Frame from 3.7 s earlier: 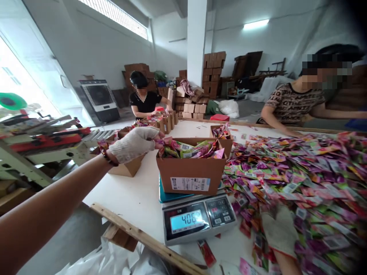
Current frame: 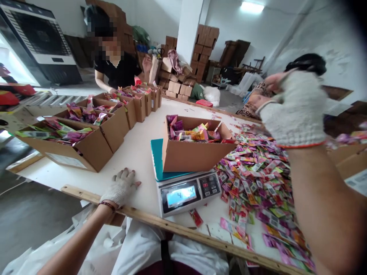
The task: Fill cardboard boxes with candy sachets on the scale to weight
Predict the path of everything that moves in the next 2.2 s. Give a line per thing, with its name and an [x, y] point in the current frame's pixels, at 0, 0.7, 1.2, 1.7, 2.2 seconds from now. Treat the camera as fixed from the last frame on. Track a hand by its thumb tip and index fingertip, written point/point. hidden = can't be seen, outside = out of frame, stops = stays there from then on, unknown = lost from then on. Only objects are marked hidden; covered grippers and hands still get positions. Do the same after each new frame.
handful of pink candy sachets: [261, 93] [264, 108] hidden hidden hidden
colorful candy sachet: hidden hidden [195, 130] [221, 113] [216, 118]
right hand: [250, 101]/[257, 83] [263, 110]/[272, 92] [209, 122]/[208, 124] [225, 118]/[218, 112] [233, 116]/[230, 115]

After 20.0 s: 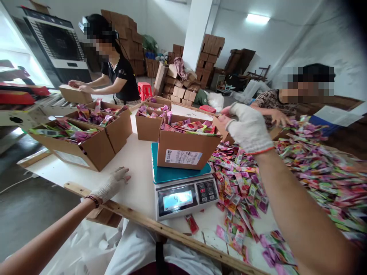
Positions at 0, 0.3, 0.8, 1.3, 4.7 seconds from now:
cardboard box of sachets: [186, 145] [186, 145] [184, 146] [148, 119] [151, 124]
cardboard box of sachets: [224, 129] [224, 129] [224, 129] [221, 128] [188, 143]
left hand: [128, 175]/[128, 170] [131, 151]/[133, 146] [182, 144]/[185, 136] [139, 116]/[138, 111] [129, 177]/[129, 173]
right hand: [220, 117]/[220, 115] [194, 126]/[198, 125] [247, 122]/[248, 121] [222, 132]/[226, 129] [222, 113]/[226, 101]

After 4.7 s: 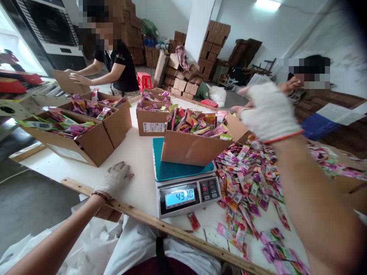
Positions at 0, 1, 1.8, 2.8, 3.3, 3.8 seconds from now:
right hand: [232, 109]/[237, 95] [209, 134]/[213, 136] [236, 121]/[235, 118] [230, 112]/[233, 112] [237, 107]/[236, 113] [223, 139]/[219, 126]

